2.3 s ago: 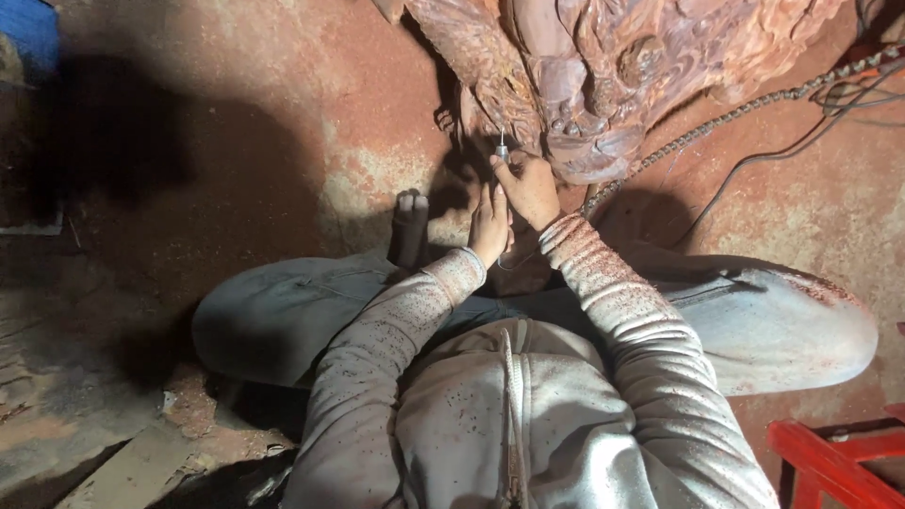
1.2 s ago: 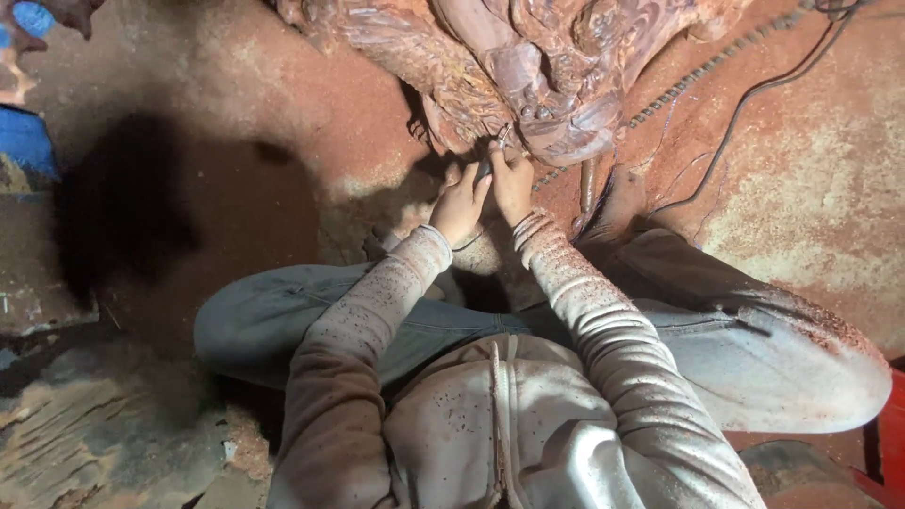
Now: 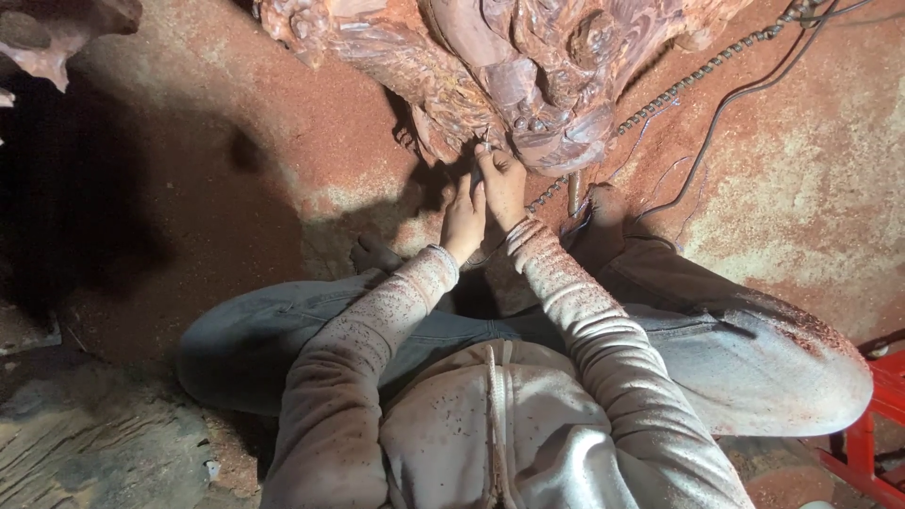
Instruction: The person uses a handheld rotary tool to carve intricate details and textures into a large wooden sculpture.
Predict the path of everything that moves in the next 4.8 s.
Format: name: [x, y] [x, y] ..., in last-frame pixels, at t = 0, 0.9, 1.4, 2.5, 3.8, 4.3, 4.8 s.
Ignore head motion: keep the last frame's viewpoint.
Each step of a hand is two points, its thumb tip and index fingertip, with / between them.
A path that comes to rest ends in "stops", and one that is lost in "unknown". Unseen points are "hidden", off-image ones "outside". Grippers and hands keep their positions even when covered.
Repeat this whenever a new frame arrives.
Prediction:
handheld rotary carving tool: [477, 177] [473, 181] [479, 178] [495, 189] [492, 208] [499, 208] [500, 208]
left hand: [481, 185]/[476, 174] [473, 188]/[474, 183] [480, 187]/[474, 179] [495, 194]/[495, 195] [489, 203]/[492, 207] [496, 201]/[490, 196] [496, 199]/[491, 196]
right hand: [481, 146]/[481, 175] [473, 154]/[475, 181] [482, 152]/[483, 178] [501, 161]/[500, 187] [490, 170]/[496, 190] stops

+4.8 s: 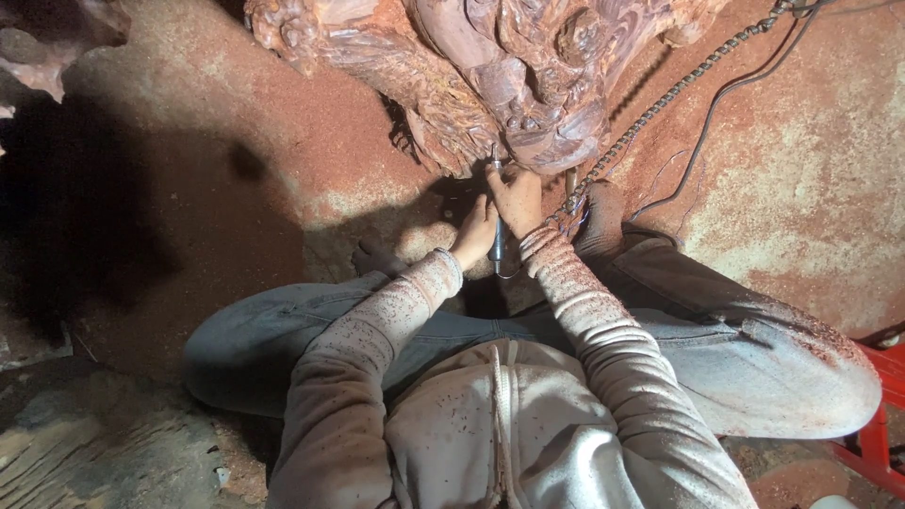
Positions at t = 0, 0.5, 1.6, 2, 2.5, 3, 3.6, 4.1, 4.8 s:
left hand: [493, 201]/[488, 197] [492, 208]/[490, 202] [479, 205]/[481, 207] [485, 208]/[487, 200] [483, 209]/[485, 208] [486, 206]/[491, 209] [487, 208]/[490, 208] [491, 215]/[495, 220] [489, 209]/[479, 211]
right hand: [488, 167]/[497, 187] [484, 168]/[493, 186] [475, 166]/[481, 186] [474, 165]/[484, 182] [473, 169]/[487, 186] [473, 170]/[485, 185] [478, 172]/[487, 184] [485, 185]/[492, 192] [487, 176]/[487, 189]

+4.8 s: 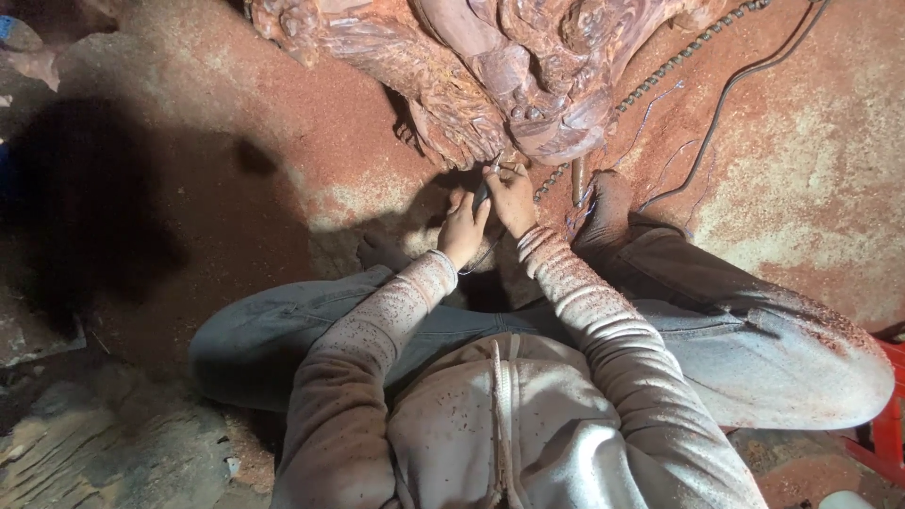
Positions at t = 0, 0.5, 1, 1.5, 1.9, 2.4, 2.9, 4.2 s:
handheld rotary carving tool: [481, 195] [479, 193] [474, 185] [468, 182] [467, 183] [485, 201] [496, 198] [498, 197]
left hand: [488, 202]/[480, 204] [487, 199]/[479, 198] [481, 190]/[476, 196] [477, 188]/[472, 192] [473, 190]/[468, 188] [491, 204]/[492, 202] [504, 188]/[500, 184] [506, 191]/[504, 189]
right hand: [486, 169]/[486, 182] [483, 163]/[487, 181] [478, 151]/[479, 177] [469, 148]/[468, 172] [469, 150]/[467, 175] [467, 168]/[481, 180] [478, 160]/[494, 171] [484, 163]/[497, 173]

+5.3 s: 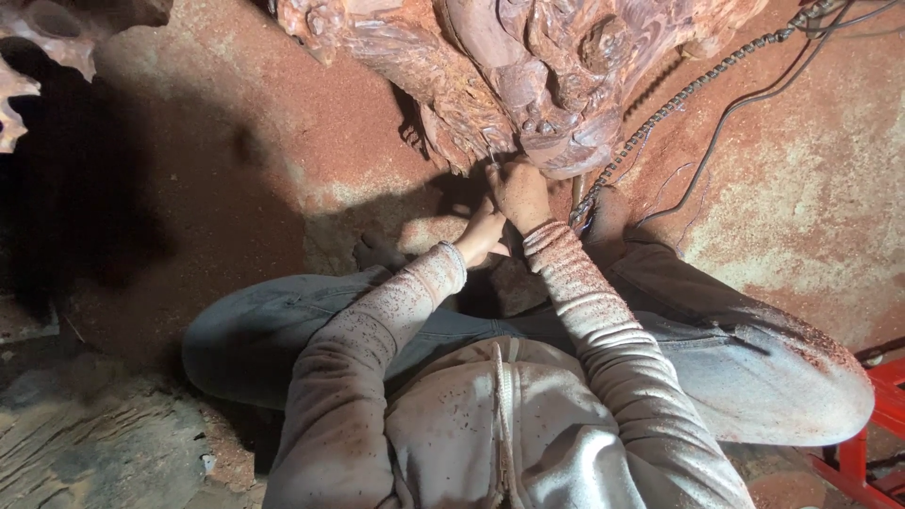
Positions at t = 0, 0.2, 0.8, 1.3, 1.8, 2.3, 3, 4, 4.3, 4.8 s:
handheld rotary carving tool: [502, 206] [499, 198] [495, 200] [497, 202] [502, 214] [508, 189] [505, 205] [494, 207] [509, 194] [496, 191]
left hand: [510, 199]/[503, 197] [499, 201]/[493, 185] [490, 201]/[485, 186] [497, 202]/[486, 183] [507, 210]/[497, 191] [508, 197]/[502, 175] [502, 199]/[501, 184] [508, 207]/[490, 188] [516, 193]/[507, 170] [504, 188]/[493, 171]
right hand: [489, 167]/[501, 179] [487, 159]/[496, 174] [480, 152]/[490, 171] [495, 154]/[501, 179] [507, 163]/[510, 183] [500, 152]/[512, 171] [502, 158]/[512, 176] [496, 170]/[507, 191] [502, 165]/[513, 176] [489, 160]/[501, 173]

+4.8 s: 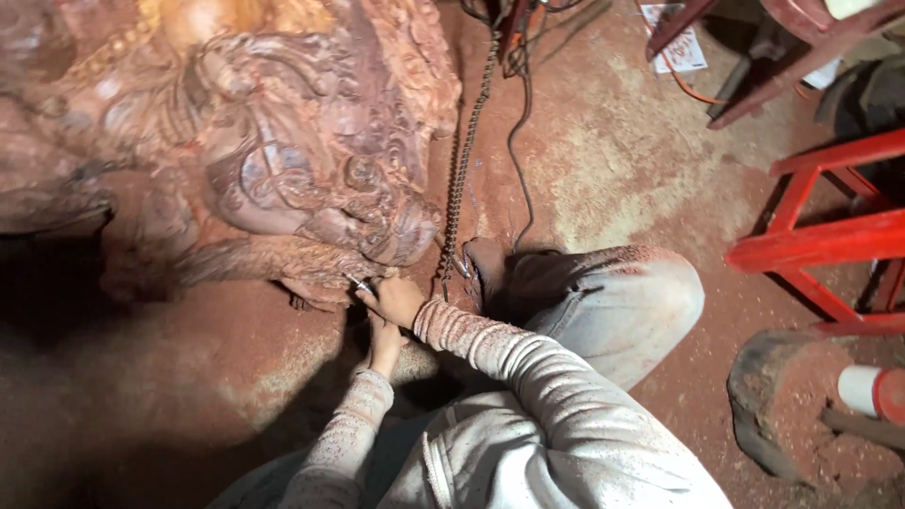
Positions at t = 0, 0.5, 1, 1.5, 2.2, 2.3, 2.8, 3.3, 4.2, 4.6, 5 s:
handheld rotary carving tool: [385, 310] [384, 328] [398, 320] stops
left hand: [388, 303]/[376, 297] [389, 319]/[371, 315] [397, 313]/[380, 311] [395, 314]/[383, 310] [394, 319]/[382, 314] [396, 321]/[385, 316] [397, 325]/[384, 312] [393, 318]/[382, 306] stops
right hand: [358, 293]/[379, 295] [350, 315]/[375, 314] [358, 312]/[388, 312] [360, 309]/[387, 309] [358, 309]/[383, 307] [359, 309]/[383, 308] [360, 304]/[379, 311] [360, 295]/[379, 305] stops

